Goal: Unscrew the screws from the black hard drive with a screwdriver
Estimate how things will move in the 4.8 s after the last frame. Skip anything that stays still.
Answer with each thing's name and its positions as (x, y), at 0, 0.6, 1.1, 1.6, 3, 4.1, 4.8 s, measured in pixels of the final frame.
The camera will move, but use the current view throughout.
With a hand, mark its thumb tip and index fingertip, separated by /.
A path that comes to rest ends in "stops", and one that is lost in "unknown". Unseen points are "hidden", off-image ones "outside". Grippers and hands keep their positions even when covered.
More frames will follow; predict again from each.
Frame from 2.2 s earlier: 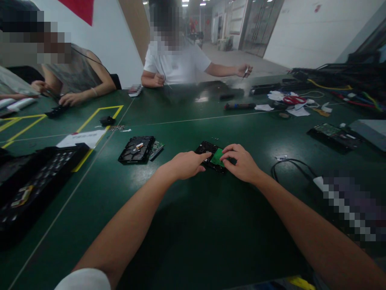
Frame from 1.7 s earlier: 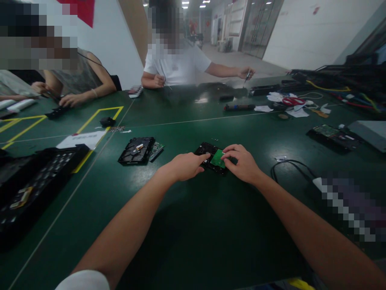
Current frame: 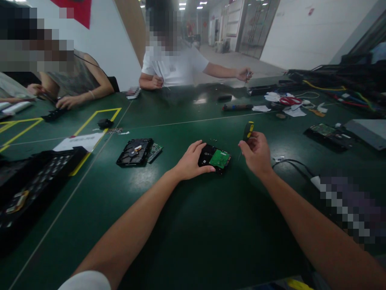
black hard drive with green circuit board: (214, 158) (214, 160) (215, 164) stops
black and yellow screwdriver: hidden (248, 142) (246, 140) (246, 138) (244, 141) (237, 145) (236, 147)
left hand: (214, 170)/(207, 144) (215, 173)/(207, 148) (213, 177)/(206, 156) (221, 179)/(217, 158) (217, 177)/(217, 161) (219, 178)/(220, 163) (218, 177)/(219, 163)

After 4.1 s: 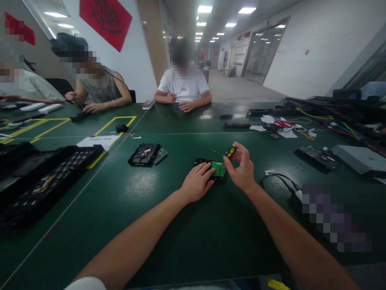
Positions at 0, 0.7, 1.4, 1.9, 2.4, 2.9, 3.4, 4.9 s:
right hand: (225, 158)/(236, 142) (224, 160)/(232, 144) (223, 160)/(230, 146) (223, 161)/(231, 146) (224, 161)/(233, 146) (222, 161)/(228, 149) (223, 160)/(228, 146) (223, 160)/(224, 147)

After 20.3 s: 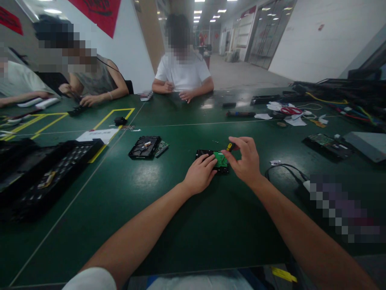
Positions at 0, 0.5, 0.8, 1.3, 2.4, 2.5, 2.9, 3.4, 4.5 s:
black and yellow screwdriver: (229, 147) (231, 146) (230, 148) (230, 146) (231, 145) (231, 144) (231, 147) (231, 146) (243, 144)
right hand: (227, 150)/(229, 137) (229, 150)/(229, 138) (228, 151)/(230, 136) (229, 150)/(230, 136) (229, 151)/(232, 133) (229, 151)/(233, 133) (227, 150)/(232, 136) (228, 150)/(232, 135) (235, 147)/(246, 131)

